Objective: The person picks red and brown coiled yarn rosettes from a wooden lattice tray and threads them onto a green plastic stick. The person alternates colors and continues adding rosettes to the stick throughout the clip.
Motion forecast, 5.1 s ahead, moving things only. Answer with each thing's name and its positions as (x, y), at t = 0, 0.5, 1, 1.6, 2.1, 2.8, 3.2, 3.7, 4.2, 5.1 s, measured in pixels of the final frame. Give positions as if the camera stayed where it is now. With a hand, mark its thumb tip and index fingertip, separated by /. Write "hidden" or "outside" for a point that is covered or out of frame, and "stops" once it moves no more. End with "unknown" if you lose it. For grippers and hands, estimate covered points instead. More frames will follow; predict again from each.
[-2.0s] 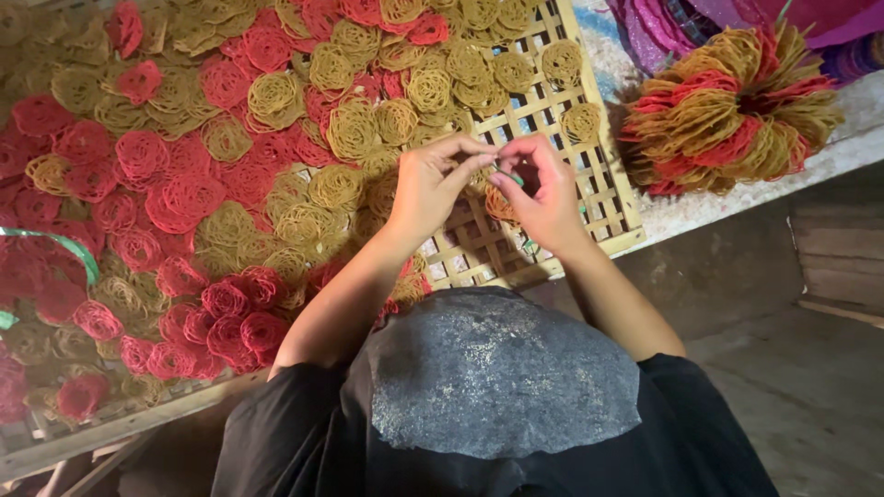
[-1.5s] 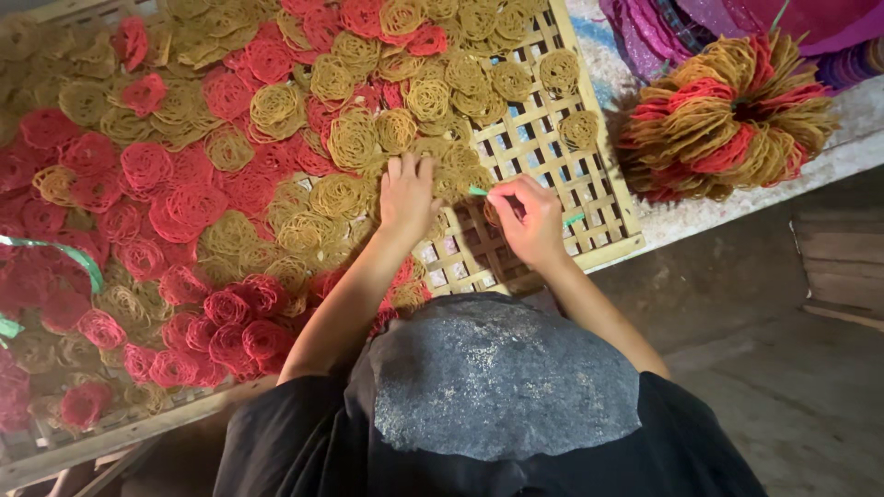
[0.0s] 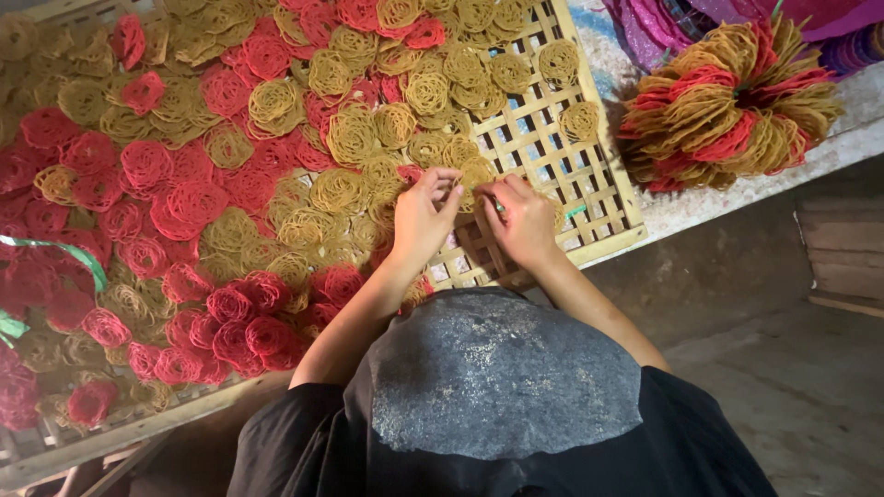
brown coiled rosette: (474, 179) (479, 186) (501, 198) hidden hidden hidden hidden hidden hidden hidden
brown coiled rosette: hidden hidden hidden hidden (463, 182) (478, 195) (500, 177) hidden hidden hidden
left hand: (461, 188)/(456, 175) (471, 188)/(472, 174) (485, 167)/(481, 161) (466, 188)/(472, 153) (446, 177)/(454, 164) (467, 197)/(474, 165) (485, 193)/(491, 182) (495, 182)/(504, 175) (453, 162)/(449, 152) (454, 186)/(457, 163)
right hand: (483, 198)/(480, 189) (489, 186)/(491, 182) (528, 206)/(522, 195) (532, 174)/(525, 173) (485, 193)/(488, 188) (485, 193)/(487, 187) (503, 192)/(506, 192) (508, 187)/(501, 165) (543, 170)/(528, 173) (483, 192)/(487, 180)

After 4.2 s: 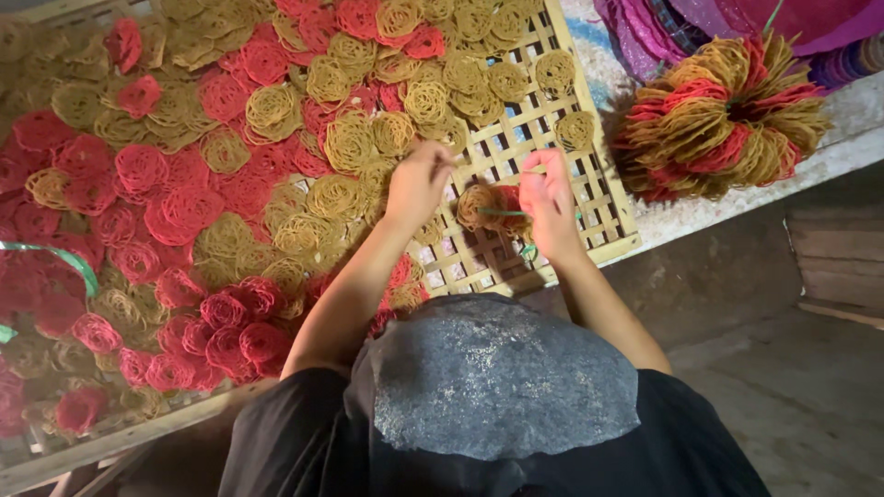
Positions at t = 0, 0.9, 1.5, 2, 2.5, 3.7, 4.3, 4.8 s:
green plastic strip with threaded rosettes: (497, 208) (499, 213) (498, 216) (498, 209) (491, 210) (491, 207) (480, 208) (476, 210)
brown coiled rosette: hidden (465, 184) (473, 185) (478, 198) hidden hidden hidden hidden
brown coiled rosette: hidden hidden hidden hidden hidden (484, 179) (468, 206) hidden
left hand: (452, 166)/(448, 156) (453, 190)/(456, 167) (454, 206)/(471, 176) (452, 187)/(462, 181) (484, 155)/(490, 144) (469, 174)/(478, 162) (468, 168)/(472, 162) (346, 152)/(320, 142)
right hand: (542, 175)/(526, 178) (482, 196)/(486, 184) (486, 204)/(476, 182) (496, 204)/(492, 191) (500, 167)/(495, 171) (492, 178)/(493, 155) (473, 174)/(472, 165) (481, 187)/(486, 188)

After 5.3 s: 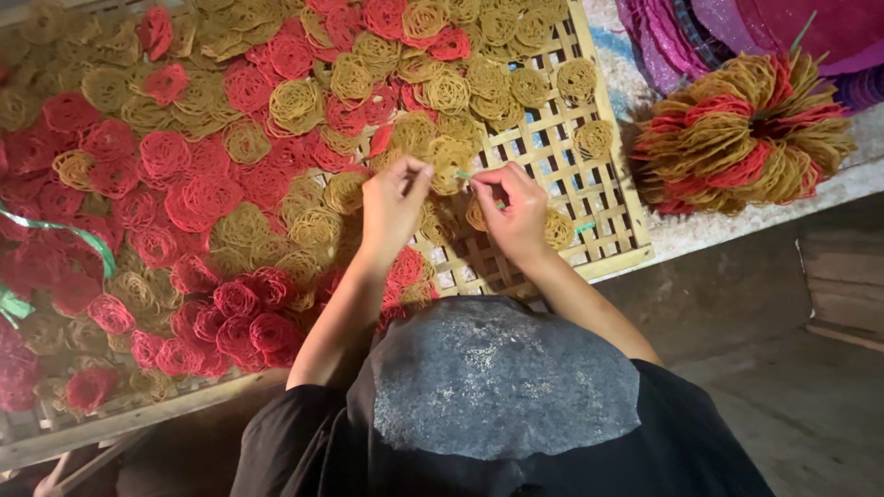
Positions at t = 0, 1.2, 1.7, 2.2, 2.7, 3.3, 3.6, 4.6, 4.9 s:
brown coiled rosette: (447, 166) (505, 205) hidden hidden hidden hidden hidden hidden hidden
brown coiled rosette: hidden hidden hidden hidden (464, 165) (468, 180) stops
left hand: (429, 169)/(429, 174) (493, 207)/(505, 195) (461, 135)/(466, 107) (451, 95)/(445, 71) (450, 162)/(449, 166) (456, 177)/(455, 170) (457, 178)/(454, 168) (469, 183)/(465, 175) (459, 184)/(472, 172)
right hand: (476, 180)/(479, 179) (520, 198)/(519, 173) (516, 182)/(504, 189) (505, 181)/(500, 177) (492, 180)/(494, 177) (480, 190)/(484, 185) (480, 198)/(481, 188) (481, 190)/(485, 184) (483, 188)/(485, 181)

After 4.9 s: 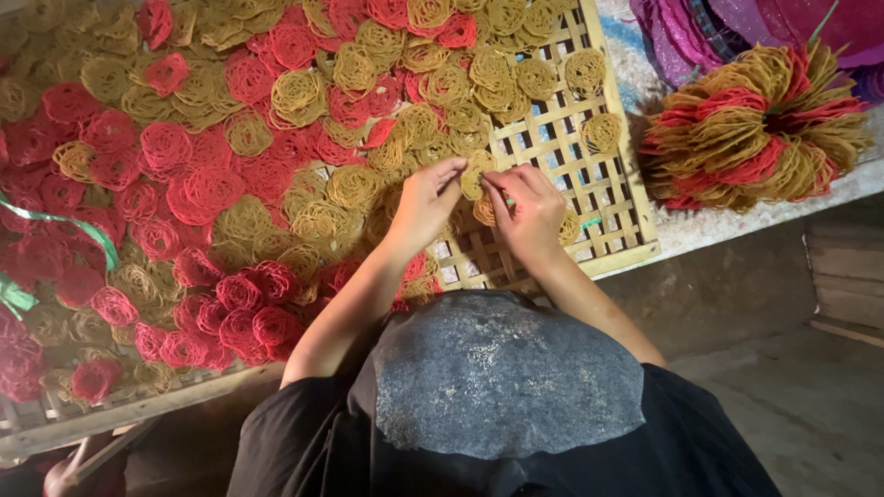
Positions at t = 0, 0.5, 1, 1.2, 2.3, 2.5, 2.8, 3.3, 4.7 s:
brown coiled rosette: (477, 175) (487, 193) hidden hidden hidden hidden hidden hidden hidden
red coiled rosette: hidden hidden hidden hidden (433, 167) (441, 173) (452, 178) (458, 179) (469, 208)
left hand: (462, 178)/(475, 165) (467, 177)/(476, 170) (489, 185)/(498, 177) (482, 177)/(490, 168) (418, 165)/(412, 163) (430, 171)/(424, 171) (446, 178)/(439, 174) (443, 182)/(447, 176) (316, 116)/(319, 96)
right hand: (486, 182)/(488, 175) (510, 194)/(502, 183) (506, 179)/(508, 173) (498, 179)/(499, 176) (462, 180)/(464, 175) (462, 184)/(464, 179) (463, 186)/(466, 178) (467, 188)/(469, 180) (471, 192)/(474, 192)

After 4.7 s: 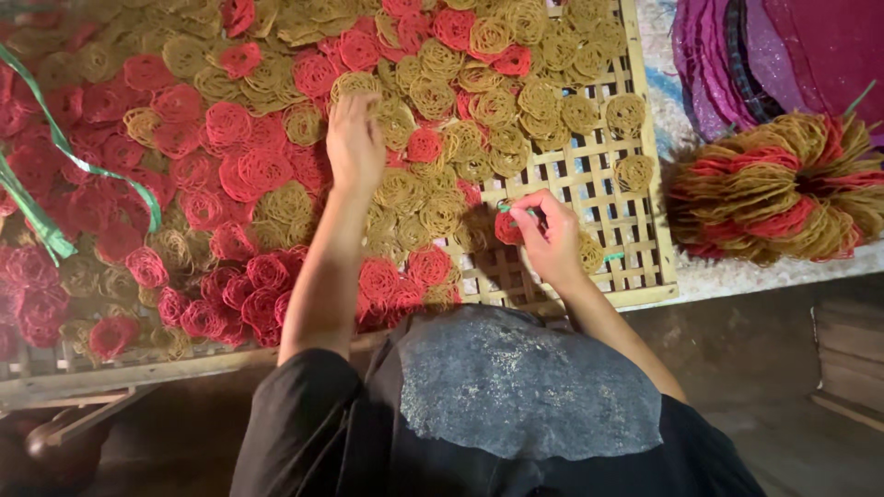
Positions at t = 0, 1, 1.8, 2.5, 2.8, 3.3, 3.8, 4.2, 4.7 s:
green plastic strip with threaded rosettes: (525, 232) (549, 232) (546, 232) (546, 232) (547, 233) (547, 231) (546, 232) (545, 234) (537, 230)
red coiled rosette: hidden (490, 203) (494, 207) (499, 202) (505, 209) (508, 211) (513, 227) (510, 232) (516, 223)
left hand: (378, 119)/(384, 101) (478, 197)/(502, 190) (483, 216)/(501, 195) (491, 216)/(504, 201) (493, 224)/(505, 199) (491, 211)/(509, 195) (505, 216)/(510, 208) (505, 216)/(506, 212) (504, 200)/(503, 191)
right hand: (514, 212)/(517, 213) (516, 212)/(517, 206) (512, 209)/(517, 203) (518, 210)/(512, 195) (517, 208)/(522, 194) (516, 210)/(522, 202) (529, 222)/(532, 217) (525, 228)/(527, 224) (521, 210)/(520, 202)

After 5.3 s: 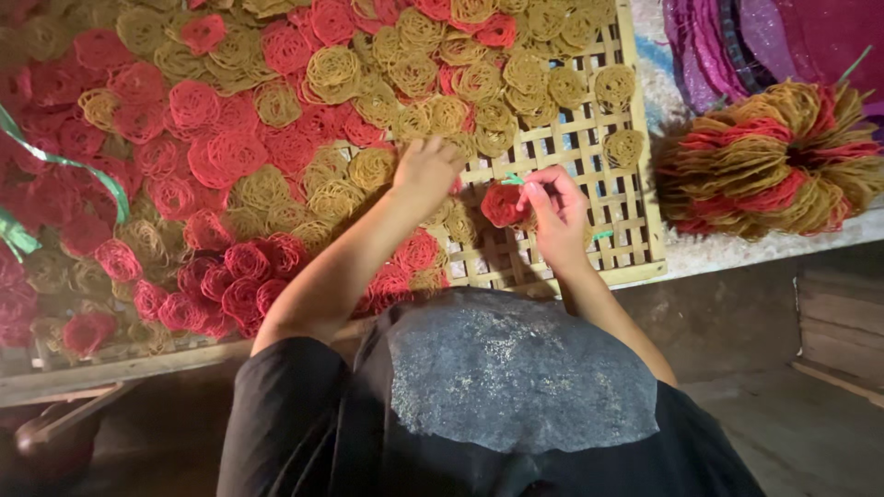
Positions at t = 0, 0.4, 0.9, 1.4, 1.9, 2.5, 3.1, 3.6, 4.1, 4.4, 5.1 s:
green plastic strip with threaded rosettes: (519, 208) (520, 211) (526, 210) (530, 209) (536, 209) (559, 202) (555, 204) (558, 194) (612, 203) (595, 185) (571, 216)
red coiled rosette: hidden (450, 150) (470, 167) (484, 176) (499, 182) hidden hidden hidden hidden hidden hidden
left hand: (444, 180)/(460, 163) (442, 153)/(439, 148) (456, 161)/(451, 161) (471, 175)/(464, 171) (479, 179)/(487, 172) (502, 190)/(521, 163) (491, 171)/(503, 178) (590, 176)/(596, 193) (668, 171)/(665, 194) (652, 138)/(648, 175) (450, 167)/(457, 172)
right hand: (532, 187)/(528, 185) (511, 190)/(509, 190) (493, 180)/(498, 182) (494, 181)/(501, 180) (521, 179)/(524, 163) (518, 187)/(512, 176) (616, 236)/(618, 231) (690, 229)/(689, 227) (677, 228)/(676, 226) (653, 228)/(653, 225) (685, 243)/(685, 244)

